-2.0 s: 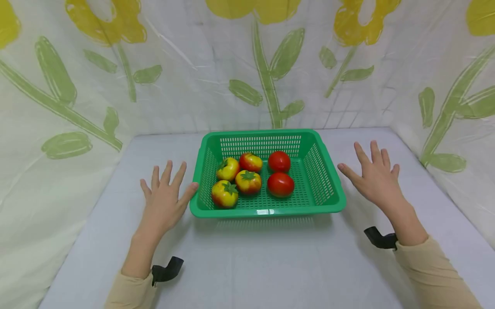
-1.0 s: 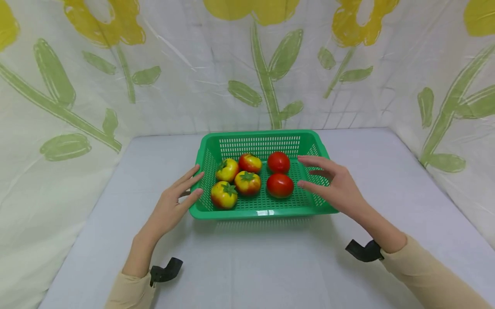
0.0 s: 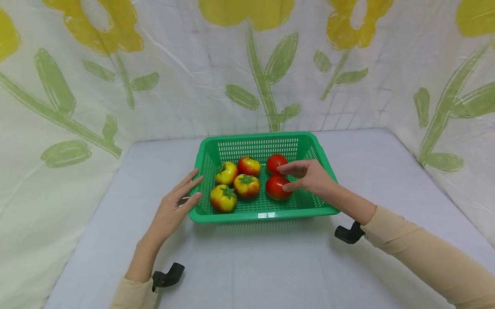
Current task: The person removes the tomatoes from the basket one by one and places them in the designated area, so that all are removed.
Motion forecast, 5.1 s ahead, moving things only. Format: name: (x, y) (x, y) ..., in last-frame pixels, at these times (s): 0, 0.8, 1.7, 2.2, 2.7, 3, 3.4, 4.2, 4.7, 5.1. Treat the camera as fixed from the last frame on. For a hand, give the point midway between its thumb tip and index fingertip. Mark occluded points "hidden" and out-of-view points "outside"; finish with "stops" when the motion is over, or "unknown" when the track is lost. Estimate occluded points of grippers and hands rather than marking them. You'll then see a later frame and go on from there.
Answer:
red and yellow tomato: (278, 188) (272, 196) (270, 200) (268, 197) (267, 191) (268, 185) (268, 183) (270, 179) (279, 176) (282, 177)
right hand: (278, 178) (273, 191) (266, 198) (265, 196) (263, 190) (264, 184) (266, 180) (267, 175) (273, 174) (279, 175)

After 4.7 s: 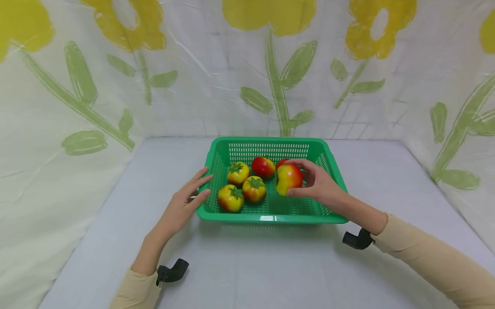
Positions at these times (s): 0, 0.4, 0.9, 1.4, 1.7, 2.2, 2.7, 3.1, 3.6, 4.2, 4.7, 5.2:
red and yellow tomato: (288, 179) (292, 181) (317, 173) (337, 170) (347, 165) (359, 165) (350, 169) (349, 171) stops
right hand: (283, 177) (289, 179) (312, 170) (332, 168) (345, 164) (356, 162) (347, 169) (346, 171) (347, 171) (346, 171) (347, 170) (355, 163)

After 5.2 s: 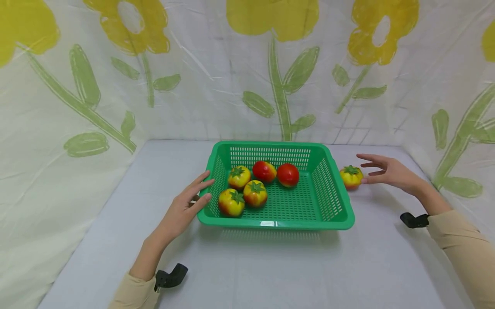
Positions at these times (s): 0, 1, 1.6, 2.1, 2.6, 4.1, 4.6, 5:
right hand: (357, 168) (356, 159) (351, 157) (342, 156) (310, 155) (253, 182) (252, 183) (251, 189)

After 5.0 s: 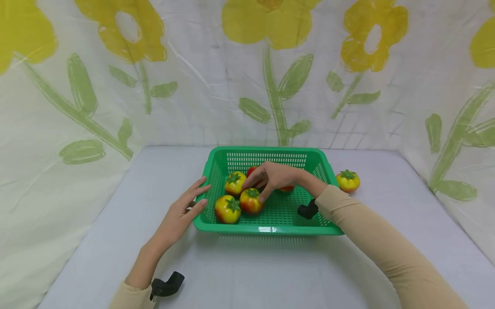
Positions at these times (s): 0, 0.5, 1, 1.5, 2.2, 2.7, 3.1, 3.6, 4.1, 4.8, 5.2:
red and yellow tomato: (251, 201) (252, 204) (252, 205) (253, 207) (254, 210) (255, 210) (254, 209) (255, 207) (254, 199) (252, 182) (252, 176)
right hand: (248, 194) (248, 198) (248, 203) (249, 205) (251, 205) (251, 205) (251, 204) (252, 202) (252, 195) (252, 178) (252, 172)

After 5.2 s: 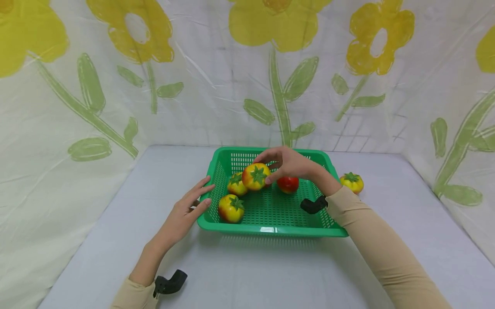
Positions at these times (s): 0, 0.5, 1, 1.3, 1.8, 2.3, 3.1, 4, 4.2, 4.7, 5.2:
red and yellow tomato: (256, 176) (266, 153) (288, 142) (302, 142) (325, 148) (354, 152) (374, 157) (379, 174) (377, 182) stops
right hand: (256, 173) (268, 151) (290, 140) (305, 141) (331, 148) (357, 153) (376, 157) (382, 174) (380, 180) stops

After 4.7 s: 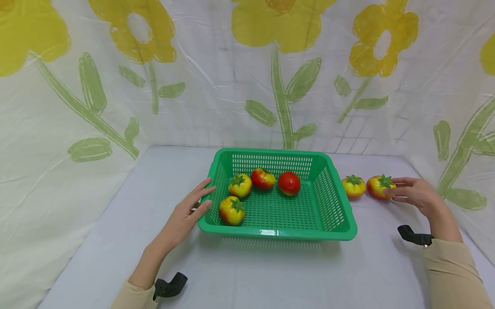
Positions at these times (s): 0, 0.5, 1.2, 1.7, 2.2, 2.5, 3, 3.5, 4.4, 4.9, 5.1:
right hand: (384, 186) (383, 184) (382, 183) (382, 182) (387, 171) (387, 167) (386, 163) (384, 159) (362, 159) (347, 164) (342, 167)

